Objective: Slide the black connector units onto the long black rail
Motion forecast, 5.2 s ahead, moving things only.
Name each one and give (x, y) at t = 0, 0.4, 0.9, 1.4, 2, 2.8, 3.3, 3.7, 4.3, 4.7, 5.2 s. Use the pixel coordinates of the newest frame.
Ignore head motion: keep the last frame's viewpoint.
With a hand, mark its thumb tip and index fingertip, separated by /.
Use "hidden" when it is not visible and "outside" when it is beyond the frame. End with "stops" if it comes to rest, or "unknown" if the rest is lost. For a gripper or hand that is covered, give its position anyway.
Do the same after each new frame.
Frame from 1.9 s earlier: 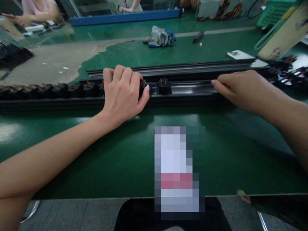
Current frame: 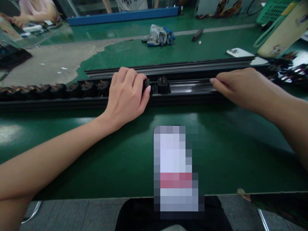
black connector unit with copper pins: (163, 85) (163, 85) (163, 85) (163, 85) (165, 85) (167, 85) (169, 85) (169, 84) (171, 84) (172, 84) (174, 84)
black connector unit with copper pins: (144, 85) (145, 85) (146, 85) (147, 85) (148, 85) (150, 85) (152, 85) (152, 84) (154, 84) stops
left hand: (148, 90)/(151, 81) (150, 90)/(153, 81) (149, 91)/(153, 78) (150, 90)/(152, 81) (151, 89)/(151, 81) (152, 90)/(154, 79) (153, 89)/(154, 81) (153, 91)/(158, 77) (153, 91)/(160, 77) (153, 91)/(161, 78) (153, 91)/(157, 77)

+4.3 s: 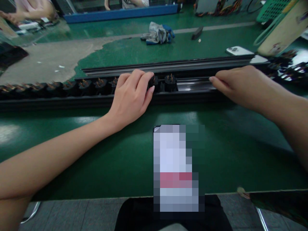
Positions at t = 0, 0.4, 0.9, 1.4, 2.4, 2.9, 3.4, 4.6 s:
black connector unit with copper pins: (170, 83) (171, 83) (173, 82) (174, 82) (176, 82) (178, 82) (179, 82) (182, 82)
black connector unit with copper pins: (153, 83) (154, 83) (155, 82) (157, 82) (159, 83) (160, 83) (162, 83) (165, 82)
left hand: (152, 90)/(159, 76) (152, 89)/(160, 77) (152, 90)/(156, 75) (151, 91)/(158, 75) (151, 92)/(159, 78) (151, 91)/(159, 78) (153, 95)/(163, 78) (162, 102)/(166, 77)
right hand: (211, 83)/(219, 90) (211, 83)/(219, 90) (210, 83)/(221, 88) (211, 83)/(220, 88) (211, 82)/(218, 89) (211, 82)/(218, 89) (211, 83)/(218, 89) (194, 89)/(187, 74)

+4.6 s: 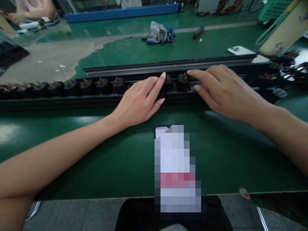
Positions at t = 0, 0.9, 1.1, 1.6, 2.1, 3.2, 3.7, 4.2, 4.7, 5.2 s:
black connector unit with copper pins: (183, 81) (184, 82) (184, 82) (185, 83) (188, 82) (192, 80) stops
black connector unit with copper pins: (167, 82) (167, 83) (167, 83) (169, 83) (171, 83) (175, 83) stops
left hand: (163, 102)/(167, 77) (161, 102)/(167, 78) (161, 103)/(167, 81) (165, 111)/(167, 83) (165, 109)/(169, 84) (164, 105)/(172, 84) (165, 105)/(172, 84) (164, 105)/(173, 84) (163, 107)/(171, 87) (161, 107)/(168, 88)
right hand: (196, 88)/(188, 73) (190, 98)/(180, 72) (190, 98)/(180, 73) (191, 97)/(181, 76) (193, 95)/(184, 75) (193, 96)/(179, 77) (191, 97)/(178, 75) (191, 96)/(182, 71) (190, 94)/(182, 78) (192, 90)/(182, 82)

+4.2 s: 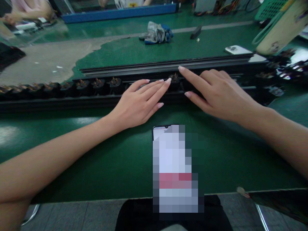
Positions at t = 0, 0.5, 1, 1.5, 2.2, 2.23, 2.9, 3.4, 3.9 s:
left hand: (162, 105)/(171, 84) (161, 107)/(168, 87) (159, 107)/(166, 88) (158, 105)/(163, 88) stops
right hand: (188, 96)/(179, 71) (188, 94)/(179, 78) (190, 90)/(180, 82) (192, 89)/(181, 82) (193, 89)/(184, 82) (193, 89)/(184, 82) (193, 86)/(185, 82) stops

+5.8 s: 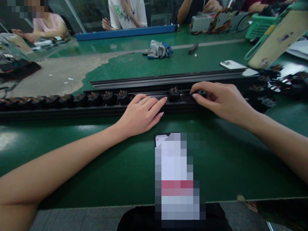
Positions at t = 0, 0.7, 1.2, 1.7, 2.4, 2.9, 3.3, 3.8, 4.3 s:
black connector unit with copper pins: (198, 94) (199, 94) (200, 93) (202, 93) (204, 93) (205, 93) (206, 93) (207, 92) (208, 92)
right hand: (194, 97)/(189, 96) (195, 97)/(189, 96) (195, 98)/(189, 93) (195, 97)/(191, 92) (196, 97)/(191, 92) (198, 96)/(193, 94) (199, 97)/(193, 93) (199, 97)/(195, 93) (198, 96)/(196, 92)

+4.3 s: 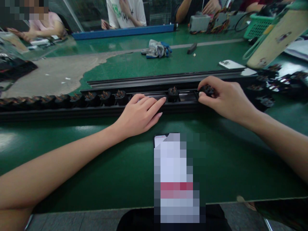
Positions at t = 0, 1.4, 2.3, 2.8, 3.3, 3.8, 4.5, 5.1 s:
black connector unit with copper pins: (207, 92) (210, 91) (213, 90) (214, 90) (215, 89) (216, 89) stops
right hand: (197, 96)/(195, 92) (201, 95)/(202, 93) (200, 96)/(207, 90) (202, 95)/(208, 90) (204, 95)/(209, 90) (205, 94)/(212, 90) (204, 96)/(209, 87) (206, 96)/(209, 86)

